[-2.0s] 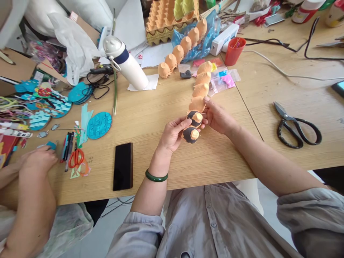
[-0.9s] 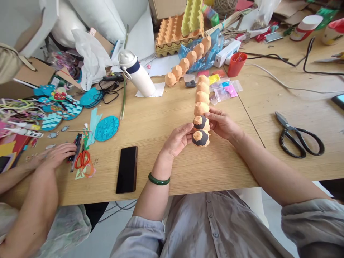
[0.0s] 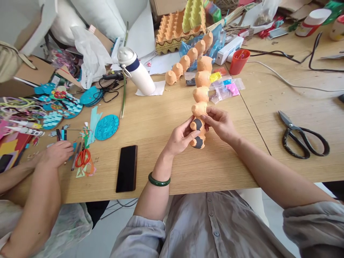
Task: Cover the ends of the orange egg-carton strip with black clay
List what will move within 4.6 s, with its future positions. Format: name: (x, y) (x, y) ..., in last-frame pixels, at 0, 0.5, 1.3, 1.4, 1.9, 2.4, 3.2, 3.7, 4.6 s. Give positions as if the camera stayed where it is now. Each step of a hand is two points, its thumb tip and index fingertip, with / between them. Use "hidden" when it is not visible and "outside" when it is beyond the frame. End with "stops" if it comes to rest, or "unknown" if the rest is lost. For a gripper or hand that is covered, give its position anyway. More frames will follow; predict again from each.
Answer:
orange egg-carton strip with black clay rings: (201, 102) (198, 90) (191, 116) (192, 117) (191, 119) (190, 118) (188, 114) stops
small clear bag of black clay: (190, 80) (190, 80) (190, 80) (190, 80) (190, 80) (190, 79) (195, 86) (195, 116) (185, 120)
left hand: (201, 131)/(197, 114) (198, 126)/(184, 108) (200, 127)/(188, 121) (196, 123)/(191, 124) (187, 117)/(183, 110) (189, 119)/(181, 110) (183, 118)/(182, 108) (189, 116)/(191, 123) (189, 125)/(194, 124)
right hand: (200, 115)/(200, 117) (200, 113)/(198, 109) (200, 114)/(199, 119) (200, 113)/(199, 118) (202, 110)/(202, 112) (193, 83)/(191, 81) (195, 86)/(194, 85) (203, 115)/(194, 116) (194, 126)/(186, 118)

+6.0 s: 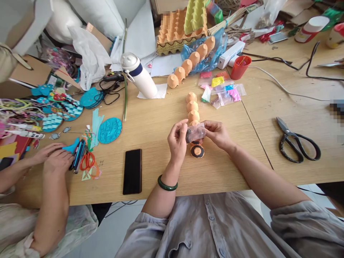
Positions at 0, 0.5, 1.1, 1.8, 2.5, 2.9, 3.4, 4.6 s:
small clear bag of black clay: (196, 133) (190, 135) (189, 134) (189, 135) (189, 139) (188, 138) (187, 139) hidden
left hand: (184, 123)/(188, 121) (178, 122)/(181, 120) (175, 122)/(180, 121) (176, 123)/(181, 121) (179, 124)/(182, 120) (177, 123)/(182, 120) (174, 122)/(179, 119) unknown
right hand: (197, 129)/(196, 130) (196, 132)/(191, 134) (195, 132)/(189, 136) (191, 138)/(185, 135) (188, 142)/(191, 142) (189, 142)/(187, 139) (189, 143)/(190, 144) (200, 124)/(195, 127)

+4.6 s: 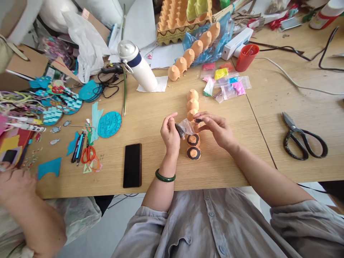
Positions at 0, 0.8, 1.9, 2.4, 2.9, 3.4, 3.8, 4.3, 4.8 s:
small clear bag of black clay: hidden (183, 121) (182, 121) (185, 121) (191, 123) (197, 110) (213, 76) (204, 76) (204, 76)
small pinch of black clay: (198, 120) (206, 113) (209, 110) (210, 110) hidden hidden hidden hidden (199, 121)
right hand: (202, 118)/(196, 122) (205, 113)/(205, 117) (207, 113)/(206, 113) (209, 110)/(207, 112) (199, 118)/(203, 127) (208, 109)/(211, 115) (216, 76)/(224, 84) (207, 103)/(210, 99) (197, 119)/(193, 108)

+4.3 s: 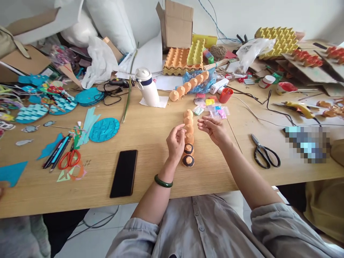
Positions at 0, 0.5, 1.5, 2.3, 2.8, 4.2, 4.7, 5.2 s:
orange egg-carton strip with black clay rings: (189, 136) (189, 136) (189, 136) (189, 136) (189, 136) (188, 131) (183, 131) (178, 134)
small pinch of black clay: hidden (196, 132) (197, 131) (195, 131) (195, 131) (196, 130) (193, 134) (189, 153)
left hand: (183, 128)/(185, 125) (198, 135)/(197, 132) (195, 133)/(195, 129) (196, 133)/(196, 132) (195, 133)/(196, 131) (192, 133)/(183, 125) (189, 127)/(187, 130) unknown
right hand: (202, 119)/(203, 118) (195, 130)/(191, 122) (198, 127)/(197, 137) (196, 129)/(195, 140) (197, 129)/(194, 140) (197, 129)/(196, 132) (195, 131)/(195, 134) (189, 155)/(190, 154)

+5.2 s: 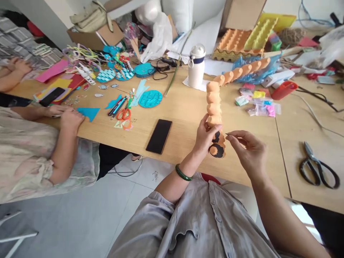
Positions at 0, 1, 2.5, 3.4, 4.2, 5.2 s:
orange egg-carton strip with black clay rings: (222, 114) (212, 114) (211, 117) (210, 118) (218, 116) (225, 118)
small pinch of black clay: (227, 135) (224, 144) (231, 140) (233, 140) (230, 143) hidden
right hand: (227, 136)/(228, 136) (226, 146)/(222, 147) (233, 140)/(231, 141) (235, 142)/(234, 138) (230, 145)/(226, 146) (244, 132)/(251, 129)

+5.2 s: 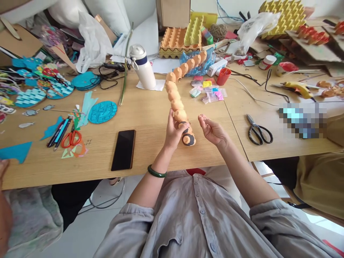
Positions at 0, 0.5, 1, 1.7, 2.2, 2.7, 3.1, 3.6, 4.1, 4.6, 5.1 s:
orange egg-carton strip with black clay rings: (178, 111) (181, 116) (185, 109) stops
small pinch of black clay: hidden hidden (194, 107) (184, 109) (183, 110) (185, 108) (190, 111) (190, 110) (190, 112) (190, 114) (193, 109)
left hand: (190, 123)/(174, 106) (188, 122)/(176, 114) (194, 113)/(194, 107) (185, 110)/(185, 109) (184, 110)/(184, 110) (185, 107)/(187, 110) (189, 111)/(191, 113) (188, 113)/(191, 111) (190, 114)/(192, 113) (191, 114)/(187, 116) (191, 112)/(190, 110)
right hand: (201, 119)/(205, 114) (196, 108)/(197, 103) (194, 106)/(193, 106) (193, 108)/(188, 106) (190, 119)/(182, 109) (190, 116)/(185, 106) (191, 113)/(188, 113) (193, 111)/(191, 111) (192, 112)/(189, 111) (193, 111)/(188, 110) (193, 104)/(191, 113)

